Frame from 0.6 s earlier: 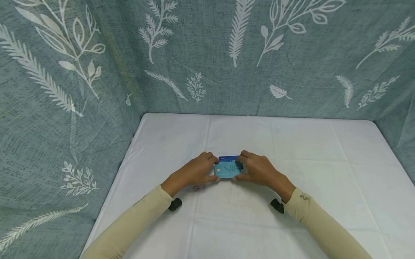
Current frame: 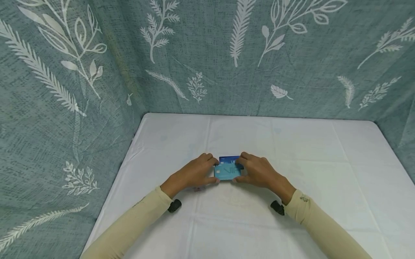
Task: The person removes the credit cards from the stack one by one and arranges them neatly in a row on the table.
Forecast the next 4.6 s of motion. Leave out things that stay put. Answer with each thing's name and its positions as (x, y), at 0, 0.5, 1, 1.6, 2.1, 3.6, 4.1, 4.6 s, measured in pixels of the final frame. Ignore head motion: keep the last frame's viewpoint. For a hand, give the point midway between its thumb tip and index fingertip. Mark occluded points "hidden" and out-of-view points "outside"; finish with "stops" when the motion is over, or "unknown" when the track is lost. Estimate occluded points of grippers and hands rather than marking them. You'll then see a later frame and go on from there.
teal VIP card: (227, 171) (226, 173) (225, 174) (226, 176) (225, 178) (223, 181) stops
left hand: (211, 171) (210, 173) (209, 174) (209, 176) (208, 177) (206, 180) stops
right hand: (226, 171) (224, 172) (224, 174) (224, 176) (222, 177) (221, 180) stops

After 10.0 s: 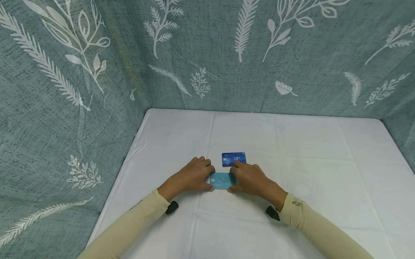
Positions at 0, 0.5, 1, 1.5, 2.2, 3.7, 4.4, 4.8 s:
left hand: (205, 179) (206, 179) (205, 179) (205, 179) (206, 179) (209, 174) (211, 168) (212, 165)
right hand: (221, 180) (220, 180) (221, 180) (221, 180) (220, 180) (223, 176) (225, 173) (227, 171)

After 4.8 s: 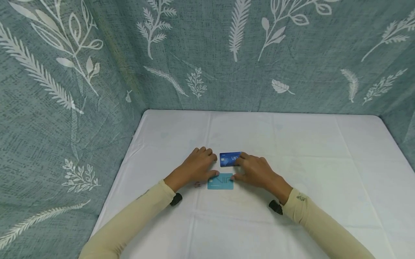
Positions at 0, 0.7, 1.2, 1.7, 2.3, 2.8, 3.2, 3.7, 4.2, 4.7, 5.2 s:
left hand: (209, 165) (209, 160) (210, 159) (213, 159) (214, 159) (214, 159) (214, 159) (214, 159) (214, 158) (213, 156) (215, 161)
right hand: (224, 171) (229, 164) (230, 160) stops

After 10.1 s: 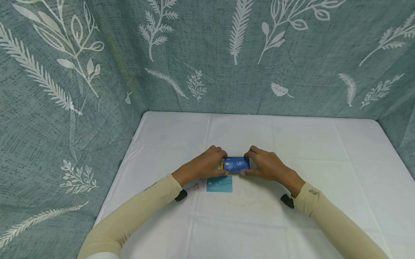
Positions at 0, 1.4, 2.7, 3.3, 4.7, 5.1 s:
dark blue VIP card: (237, 164) (240, 167) (244, 171) (245, 175) (247, 180) (247, 180)
left hand: (219, 164) (222, 167) (225, 171) (226, 174) (227, 179) (228, 180)
right hand: (234, 165) (237, 168) (241, 172) (242, 175) (243, 180) (244, 180)

